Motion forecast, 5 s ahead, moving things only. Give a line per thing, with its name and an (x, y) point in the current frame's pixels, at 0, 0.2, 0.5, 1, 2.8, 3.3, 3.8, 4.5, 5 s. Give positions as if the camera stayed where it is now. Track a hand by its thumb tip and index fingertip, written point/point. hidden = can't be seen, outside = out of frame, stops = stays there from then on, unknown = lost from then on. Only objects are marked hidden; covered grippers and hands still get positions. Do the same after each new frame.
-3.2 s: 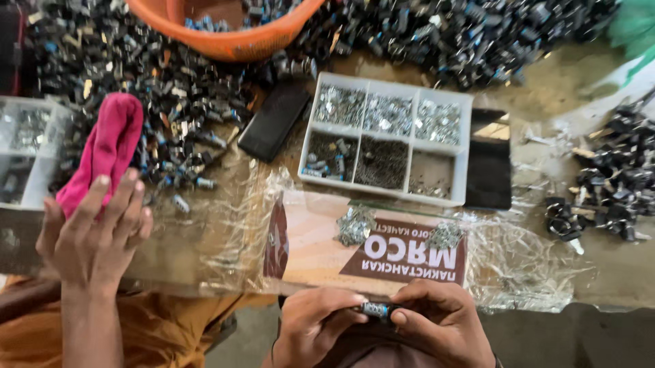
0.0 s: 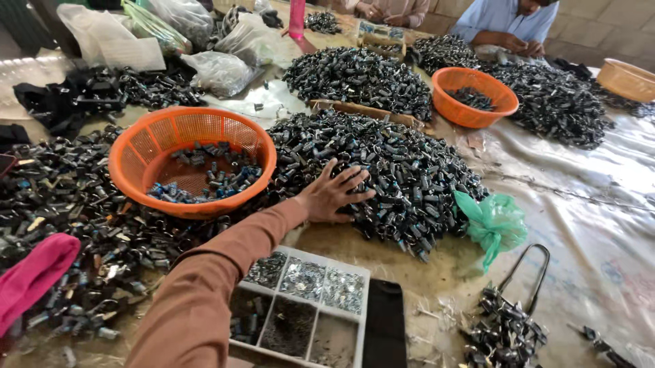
orange plastic basket: (192, 162) (192, 162) (207, 158) (200, 134) (193, 140) stops
left hand: (368, 227)/(400, 187) (364, 241)/(387, 196) (270, 209)/(284, 159) (237, 202)/(243, 151) (311, 249)/(339, 189) (358, 232)/(383, 186) (374, 238)/(405, 201) (290, 332)/(290, 263) outside

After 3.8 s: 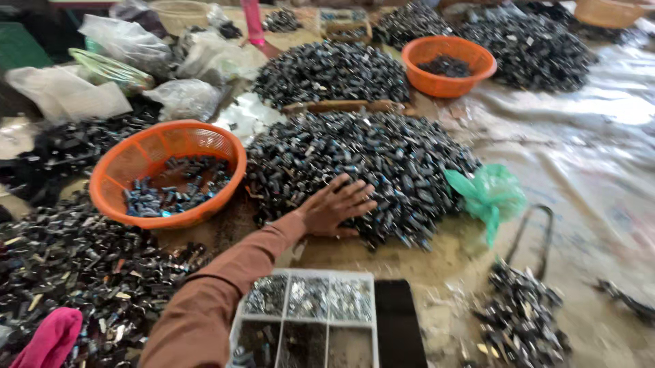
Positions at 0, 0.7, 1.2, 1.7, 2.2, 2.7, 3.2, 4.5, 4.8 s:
black-headed keys on ring: hidden (480, 359) outside outside outside outside stops
grey lock cylinder with blue end: hidden hidden hidden hidden hidden (266, 350) outside outside (297, 362)
left hand: (372, 237)/(394, 195) (298, 365)/(282, 299) outside outside outside/(251, 361) (267, 358)/(265, 342) outside outside/(294, 367) outside/(291, 342)
right hand: outside/(422, 345) (458, 354)/(469, 344) outside outside outside outside outside outside (311, 358)/(313, 340)

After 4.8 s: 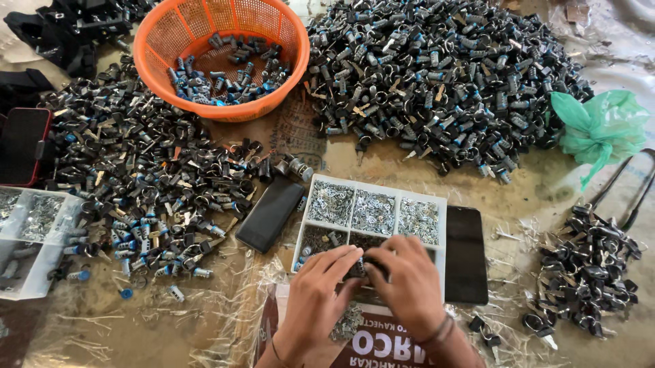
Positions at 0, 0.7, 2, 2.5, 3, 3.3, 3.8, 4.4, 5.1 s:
left hand: (357, 282)/(356, 249) (362, 276)/(353, 251) (358, 280)/(345, 258) (356, 279)/(346, 252) (361, 278)/(351, 253) stops
right hand: (370, 265)/(374, 250) (374, 254)/(378, 247) (407, 271)/(449, 241) (368, 254)/(369, 247) (373, 275)/(374, 268) (373, 275)/(371, 269) (373, 278)/(371, 270) (369, 259)/(374, 249) (374, 272)/(373, 270)

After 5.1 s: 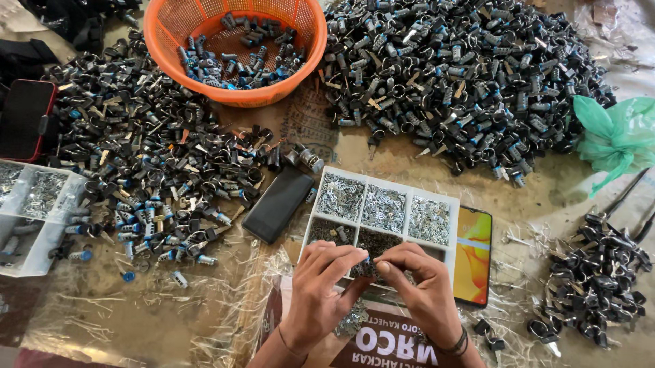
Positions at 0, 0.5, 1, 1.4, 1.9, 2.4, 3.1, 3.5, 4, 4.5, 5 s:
left hand: (368, 277)/(362, 252) (369, 277)/(364, 253) (368, 278)/(365, 256) (368, 281)/(366, 257) (368, 279)/(365, 258) (371, 284)/(373, 265) (371, 284)/(369, 265) (371, 284)/(370, 264) (370, 287)/(362, 261) stops
right hand: (380, 268)/(379, 266) (378, 271)/(377, 269) (378, 272)/(378, 269) (383, 270)/(381, 270) (378, 275)/(377, 266) (378, 283)/(378, 277) (379, 278)/(377, 277) (379, 277)/(378, 272) (383, 284)/(379, 285) (383, 287)/(382, 285) (381, 260)/(385, 248)

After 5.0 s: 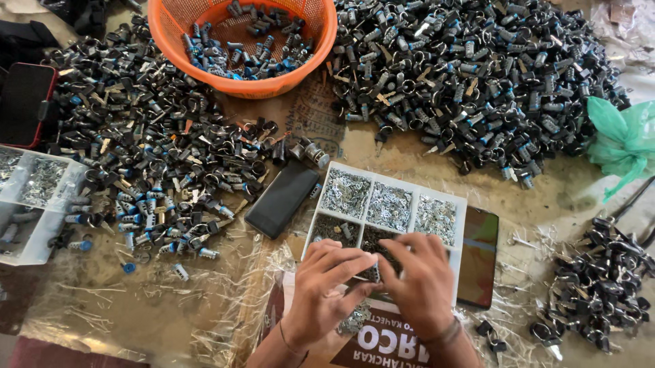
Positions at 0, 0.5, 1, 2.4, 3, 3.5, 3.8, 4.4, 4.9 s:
right hand: (385, 259)/(390, 247) (387, 246)/(390, 239) (382, 265)/(383, 268) (384, 267)/(384, 264) (389, 244)/(392, 236) (395, 251)/(396, 241) (385, 262)/(385, 257) (386, 257)/(392, 247) (390, 260)/(391, 252)

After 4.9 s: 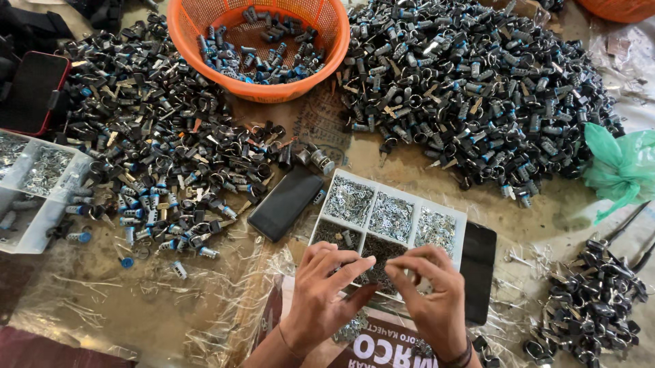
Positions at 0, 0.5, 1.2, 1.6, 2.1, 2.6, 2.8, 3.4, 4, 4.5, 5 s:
grey lock cylinder with blue end: (372, 274) (372, 274) (373, 274) (370, 270) (371, 270) (369, 270) (369, 271) (363, 277) outside outside outside
left hand: (374, 287)/(370, 258) (371, 287)/(372, 259) (375, 285)/(372, 258) (373, 282)/(369, 256) (370, 280)/(368, 255) (371, 284)/(367, 256) (370, 285)/(368, 257) (361, 288)/(354, 263) outside outside/(207, 364) outside/(305, 364)
right hand: (390, 270)/(391, 262) (382, 283)/(383, 275) (402, 256)/(406, 250) (384, 262)/(389, 248) (390, 257)/(395, 253) (378, 272)/(381, 271) (377, 273)/(380, 271) (401, 334)/(411, 317) outside (262, 367)/(271, 319) outside

